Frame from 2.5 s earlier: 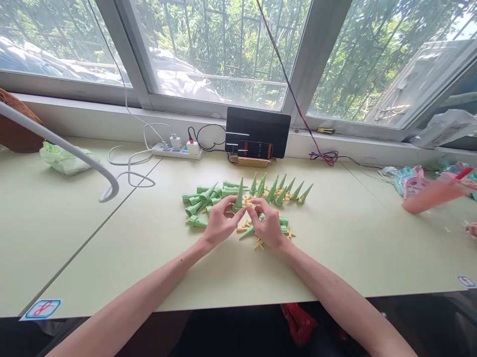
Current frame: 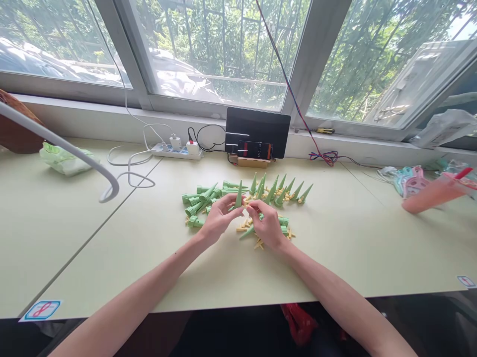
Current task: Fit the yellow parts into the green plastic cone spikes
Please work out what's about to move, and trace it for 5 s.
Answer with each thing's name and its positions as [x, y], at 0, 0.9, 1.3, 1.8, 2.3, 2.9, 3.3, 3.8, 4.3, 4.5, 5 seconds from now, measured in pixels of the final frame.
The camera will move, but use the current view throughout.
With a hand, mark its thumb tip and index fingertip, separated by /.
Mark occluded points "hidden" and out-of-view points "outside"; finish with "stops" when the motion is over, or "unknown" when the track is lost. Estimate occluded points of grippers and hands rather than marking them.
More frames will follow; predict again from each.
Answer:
green plastic cone spike: [239, 196] [238, 197] [239, 197] [241, 199] [238, 198] [240, 199] [239, 198] [239, 199] [240, 199] [240, 199] [240, 210]
right hand: [249, 208]/[247, 212] [246, 210]/[244, 210] [247, 209]/[246, 215] [250, 207]/[250, 220] [246, 210]/[245, 212] [248, 209]/[247, 219] [247, 208]/[246, 219] [247, 210]/[245, 214] [247, 208]/[248, 218] [247, 208]/[247, 218] [249, 206]/[249, 202]

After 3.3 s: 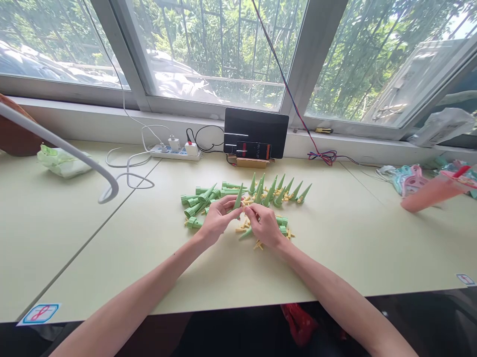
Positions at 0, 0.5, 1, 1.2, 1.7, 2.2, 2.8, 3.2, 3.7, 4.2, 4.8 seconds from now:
green plastic cone spike: [238, 198] [238, 199] [239, 199] [239, 200] [239, 210] [245, 210] [280, 205] [276, 203] stops
left hand: [247, 209]/[246, 201] [246, 209]/[245, 200] [247, 210]/[246, 201] [246, 210]/[247, 200] [247, 213]/[248, 206] [246, 216]/[249, 205] [241, 203]/[239, 208] [242, 203]/[240, 208] stops
right hand: [246, 208]/[246, 219] [246, 211]/[244, 215] [246, 209]/[247, 218] [246, 209]/[247, 219] [249, 206]/[248, 203] [253, 207]/[250, 210] [284, 195]/[285, 202] [280, 196]/[283, 205] [279, 196]/[283, 204] [280, 196]/[282, 203] [282, 197]/[281, 198]

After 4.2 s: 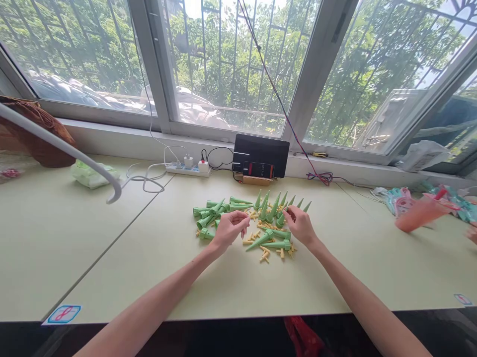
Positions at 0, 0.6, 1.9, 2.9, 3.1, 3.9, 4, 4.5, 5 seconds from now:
left hand: [253, 218]/[251, 222] [254, 218]/[251, 221] [254, 221]/[251, 223] [252, 224]/[250, 225] [250, 224]/[249, 224] [249, 219]/[248, 226] [249, 219]/[251, 219] [251, 224]/[245, 232] [253, 228]/[248, 235]

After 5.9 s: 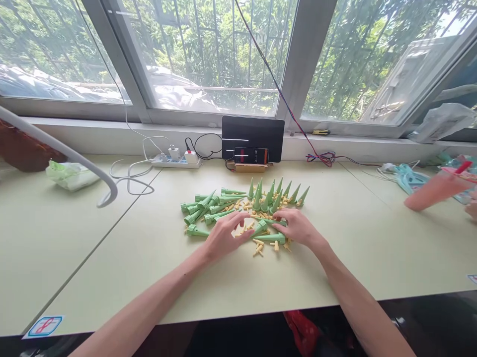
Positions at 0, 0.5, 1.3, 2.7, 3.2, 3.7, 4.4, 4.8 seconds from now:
green plastic cone spike: [277, 223] [270, 213] [274, 236] [245, 212] [242, 208] [237, 204] [232, 199] [235, 201]
left hand: [252, 230]/[251, 218] [256, 247]/[265, 221] [249, 228]/[245, 236] [247, 226]/[247, 208] [244, 222]/[244, 201] [241, 216]/[244, 202] [234, 211]/[237, 199] [236, 212]/[239, 201]
right hand: [273, 224]/[273, 223] [274, 217]/[273, 216] [274, 234]/[274, 239] [248, 218]/[244, 213] [252, 217]/[247, 212] [253, 215]/[249, 212] [242, 237]/[245, 238] [242, 234]/[246, 236]

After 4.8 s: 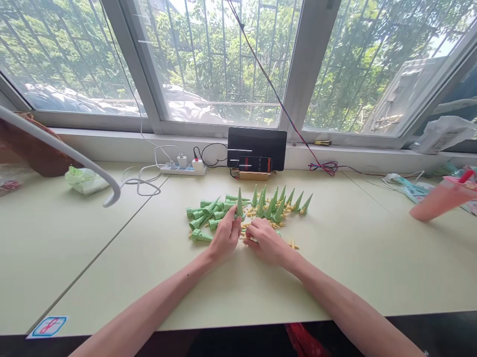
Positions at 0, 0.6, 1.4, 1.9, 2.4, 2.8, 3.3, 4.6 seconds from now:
green plastic cone spike: [239, 206] [240, 205] [245, 212] [245, 210] [245, 212] [245, 216] stops
small yellow plastic valve: [245, 234] [249, 222] [252, 219] stops
left hand: [240, 218]/[244, 206] [240, 218]/[243, 205] [242, 221]/[247, 209] [246, 223]/[248, 210] [248, 225]/[247, 212] [248, 227]/[247, 220] [248, 226]/[248, 219] [249, 228]/[246, 227]
right hand: [245, 241]/[249, 242] [250, 225]/[252, 228] [255, 221]/[251, 224] [256, 221]/[252, 223] [257, 221]/[252, 221] [256, 221]/[251, 222] [256, 220]/[251, 221] [256, 221]/[254, 227]

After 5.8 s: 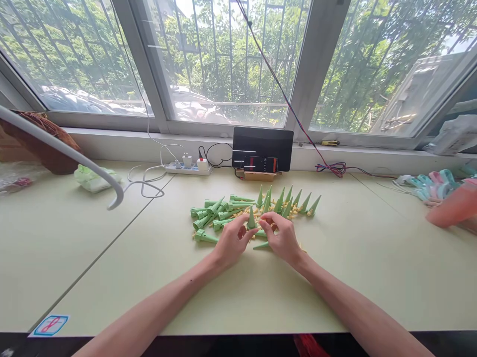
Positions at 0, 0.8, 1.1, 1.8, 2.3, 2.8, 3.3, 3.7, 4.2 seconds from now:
left hand: [256, 229]/[253, 226] [257, 230]/[256, 224] [255, 228]/[257, 220] stops

